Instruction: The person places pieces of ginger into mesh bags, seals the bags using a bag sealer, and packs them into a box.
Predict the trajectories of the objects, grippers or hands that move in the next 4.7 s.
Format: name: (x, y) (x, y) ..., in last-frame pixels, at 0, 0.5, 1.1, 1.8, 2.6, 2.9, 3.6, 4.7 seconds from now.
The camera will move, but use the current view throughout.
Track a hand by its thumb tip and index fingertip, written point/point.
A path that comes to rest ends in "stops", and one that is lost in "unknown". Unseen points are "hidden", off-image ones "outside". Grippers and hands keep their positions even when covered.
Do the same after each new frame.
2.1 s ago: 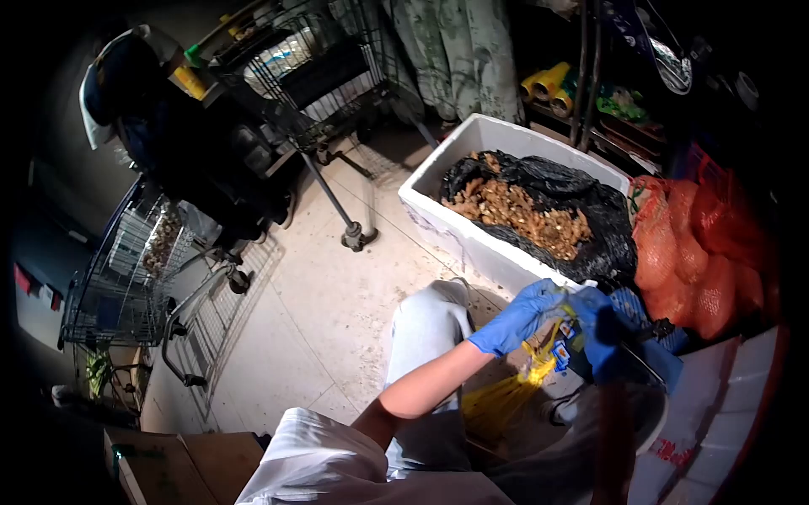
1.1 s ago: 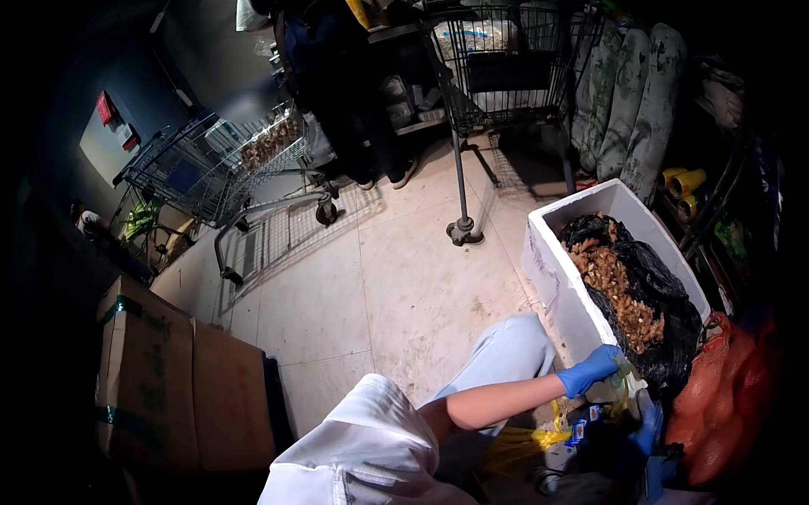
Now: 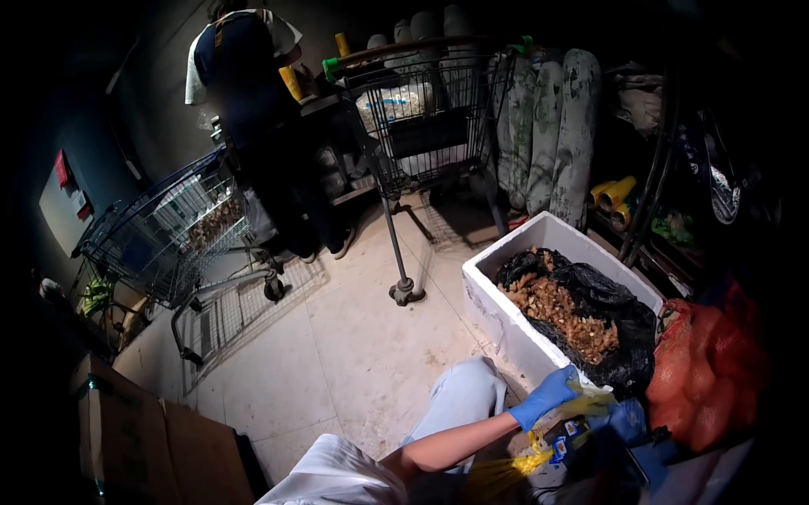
yellow mesh bag with label: (587, 404) (582, 401) (580, 402) (583, 401) (592, 401) (589, 405) (591, 411) (576, 376)
left hand: (578, 397)/(579, 387) (585, 397)/(583, 389) (582, 402)/(579, 392) (581, 389)/(584, 382) (584, 378)/(591, 377) (576, 398)/(588, 399) (594, 423)/(600, 409) (600, 361)/(594, 336)
right hand: (593, 403)/(593, 396) (595, 400)/(594, 391) (587, 401)/(589, 393) (601, 399)/(596, 390) (614, 398)/(604, 388) (608, 406)/(611, 392) (595, 415)/(608, 392) (560, 408)/(581, 391)

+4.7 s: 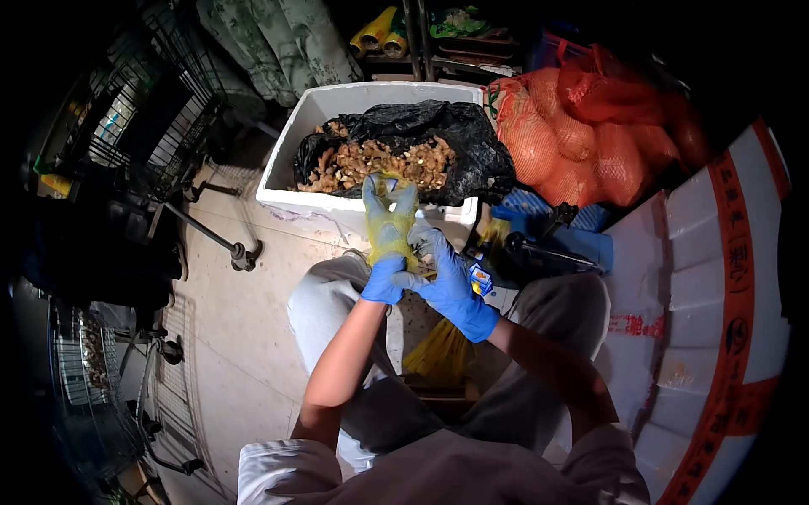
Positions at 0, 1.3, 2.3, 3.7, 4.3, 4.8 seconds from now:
yellow mesh bag with label: (391, 227) (230, 266) (277, 249) (264, 265) (285, 257) (290, 245)
large branched ginger root: hidden (321, 163) (325, 169) (244, 218) (273, 223) (281, 208)
left hand: (404, 195)/(382, 173) (215, 238)/(222, 228) (270, 222)/(279, 217) (238, 249)/(247, 229) (264, 244)/(275, 233) unknown
right hand: (401, 271)/(410, 238) (329, 186)/(340, 182) (328, 159)/(330, 155) (376, 150)/(384, 146) (357, 135)/(358, 134) (431, 146)/(425, 144)

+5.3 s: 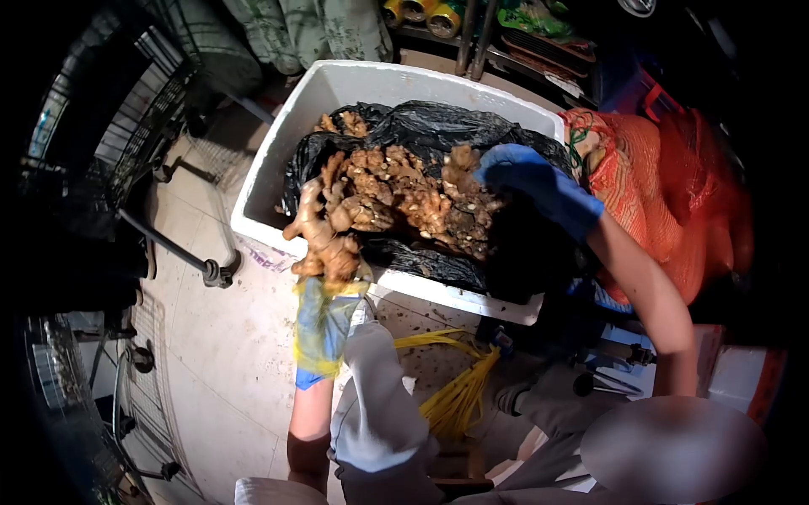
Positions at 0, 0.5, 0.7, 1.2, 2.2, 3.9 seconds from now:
yellow mesh bag with label: (297, 355) (309, 347) (319, 353) (331, 351) (315, 413) (390, 475)
large branched ginger root: (282, 281) (301, 262) (311, 272) (319, 271) (343, 357) (453, 473)
small ginger piece: (463, 165) (484, 187) (485, 175) hidden hidden hidden
right hand: (487, 177)/(489, 180) (493, 198)/(504, 190) (492, 178)/(503, 169) (435, 197)/(441, 185) (318, 322)/(288, 299) (461, 424)/(442, 395)

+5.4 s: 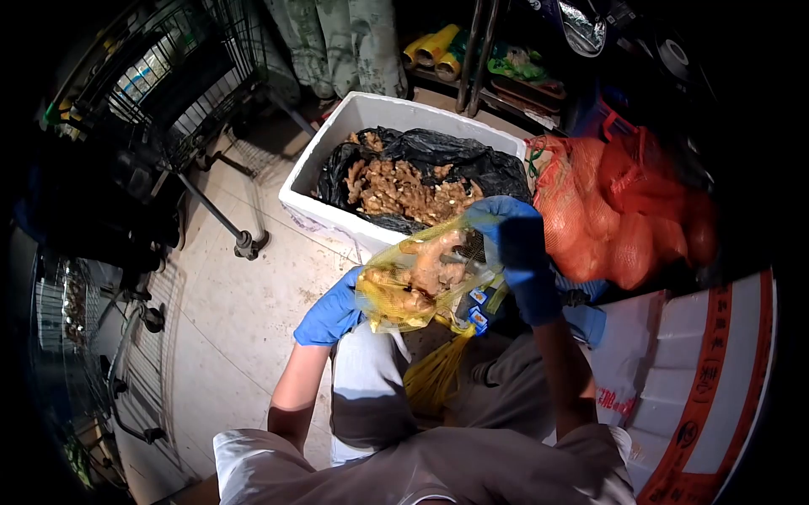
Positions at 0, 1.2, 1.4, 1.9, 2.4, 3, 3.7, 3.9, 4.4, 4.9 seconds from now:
yellow mesh bag with label: (427, 274) (466, 257) (465, 273) (475, 289) (504, 295) (545, 304) (485, 325) (485, 332) (509, 345) (526, 316)
large branched ginger root: (415, 278) (463, 267) (463, 278) (463, 307) (500, 304) (540, 317) hidden hidden hidden hidden
left hand: (383, 303)/(398, 272) (447, 261)/(446, 240) (430, 266)/(428, 258) (429, 272)/(423, 265) (466, 308)/(467, 243) (563, 315)/(563, 300) (475, 320)/(485, 311) (478, 350)/(481, 330) (510, 333)/(504, 338) (531, 306)/(529, 307)
right hand: (466, 221)/(461, 215) (487, 243)/(483, 227) (506, 254)/(506, 247) (522, 285)/(521, 274) (532, 307)/(521, 295) (546, 333)/(535, 298) (476, 334)/(478, 323) (482, 344)/(482, 334) (502, 358)/(512, 352) (522, 366)/(523, 362)

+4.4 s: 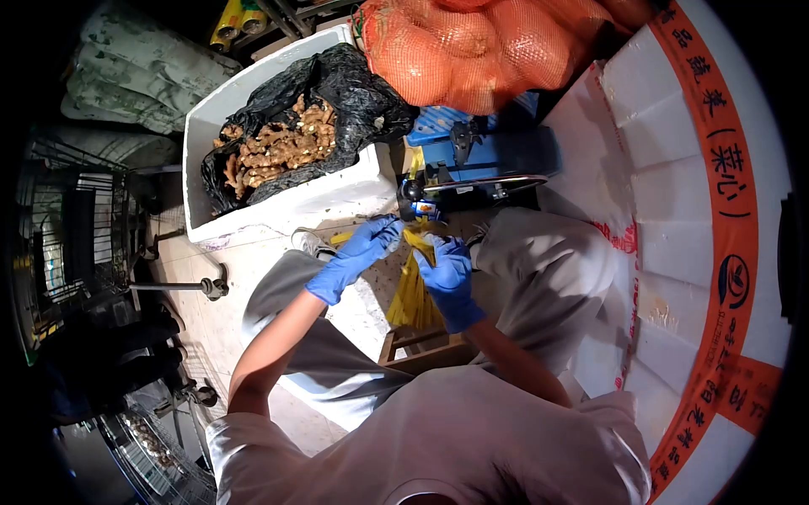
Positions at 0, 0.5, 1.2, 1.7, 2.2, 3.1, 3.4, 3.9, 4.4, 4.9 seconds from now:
yellow mesh bag with label: (415, 239) (438, 187) (431, 157) (426, 137) (433, 142) (683, 381) hidden hidden hidden hidden
blue bag sealer with metal lever: (487, 164) (487, 164) (492, 162) (488, 194) (504, 164) stops
left hand: (399, 228)/(402, 234) (434, 174)/(436, 175) (437, 161)/(436, 155) (435, 154)/(435, 148) (437, 172)/(439, 165) unknown
right hand: (420, 256)/(430, 241) (452, 251)/(454, 245) (407, 203)/(409, 201) (360, 217)/(363, 216) (434, 193)/(432, 182) (600, 370)/(614, 329) unknown

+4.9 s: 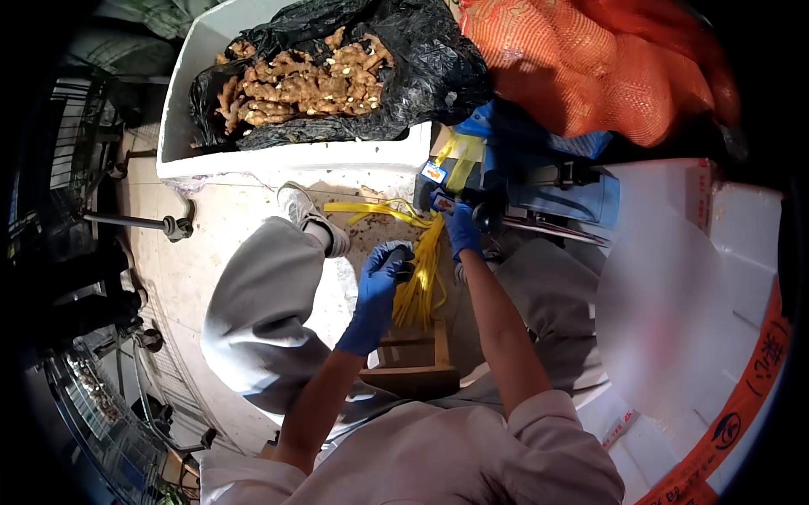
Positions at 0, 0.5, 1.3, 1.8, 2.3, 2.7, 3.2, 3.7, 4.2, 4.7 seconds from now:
yellow mesh bag with label: (432, 234) (435, 231) (352, 269) (452, 246) (389, 390) (483, 373) (425, 434) (384, 407) (376, 332) (363, 301)
left hand: (402, 254)/(411, 249) (408, 254)/(417, 250) (298, 199)/(330, 188) (412, 331)/(433, 314) (341, 429)/(332, 368) (443, 428)/(429, 416) (417, 463)/(422, 418) (374, 412)/(362, 408) (278, 266)/(287, 266) (323, 260)/(317, 239)
right hand: (446, 212)/(453, 207) (446, 211)/(451, 206) (410, 347)/(381, 330) (474, 280)/(475, 233) (417, 379)/(432, 348) (553, 330)/(536, 282) (446, 414)/(431, 382) (376, 429)/(416, 400) (455, 312)/(437, 292) (415, 320)/(398, 300)

